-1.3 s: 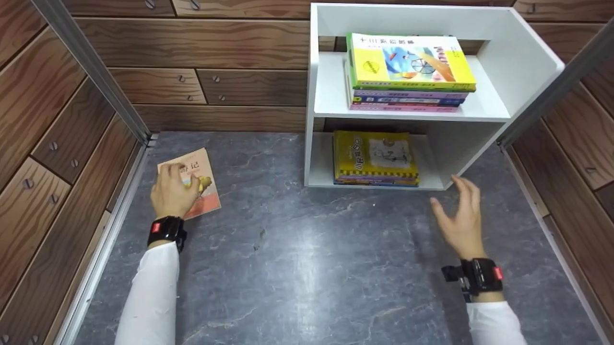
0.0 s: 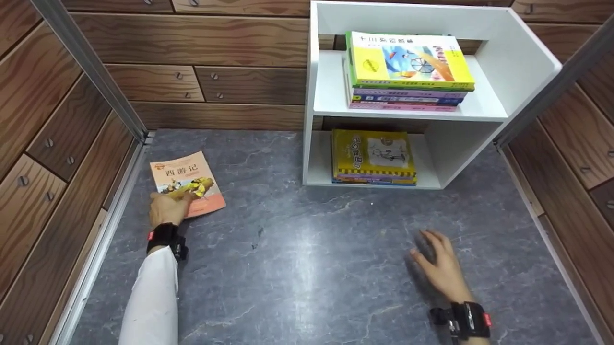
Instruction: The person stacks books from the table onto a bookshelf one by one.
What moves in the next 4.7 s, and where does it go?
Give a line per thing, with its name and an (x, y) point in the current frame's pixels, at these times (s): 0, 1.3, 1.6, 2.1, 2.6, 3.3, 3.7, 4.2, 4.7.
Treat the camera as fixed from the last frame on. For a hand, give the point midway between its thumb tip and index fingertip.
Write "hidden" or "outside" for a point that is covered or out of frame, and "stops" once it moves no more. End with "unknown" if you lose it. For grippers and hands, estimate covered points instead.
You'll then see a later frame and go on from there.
peach-pink illustrated book: (187, 186) (269, 201) (299, 212) (329, 219) (337, 220) (361, 241) (367, 243) (361, 208) (370, 196)
left hand: (190, 199) (263, 216) (292, 226) (321, 235) (328, 238) (331, 214) (335, 220) (327, 200) (338, 194)
right hand: (422, 242) (400, 236) (382, 234) (368, 232) (380, 226) (390, 219) (396, 213) (420, 206) (410, 207)

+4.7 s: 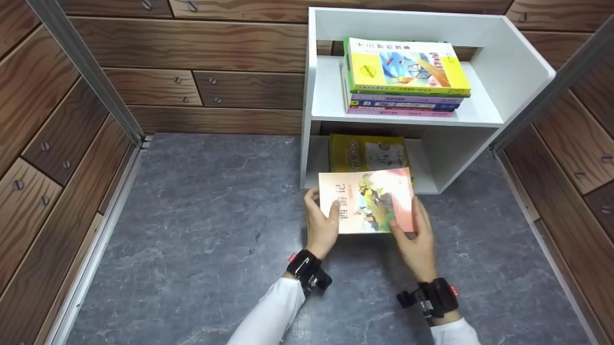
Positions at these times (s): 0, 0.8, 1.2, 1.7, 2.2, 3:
peach-pink illustrated book: (367, 201) (378, 169) (372, 164) (370, 159) stops
left hand: (335, 199) (362, 179) (359, 175) (357, 171) (356, 171) (355, 177)
right hand: (407, 212) (409, 185) (405, 180) (404, 175) stops

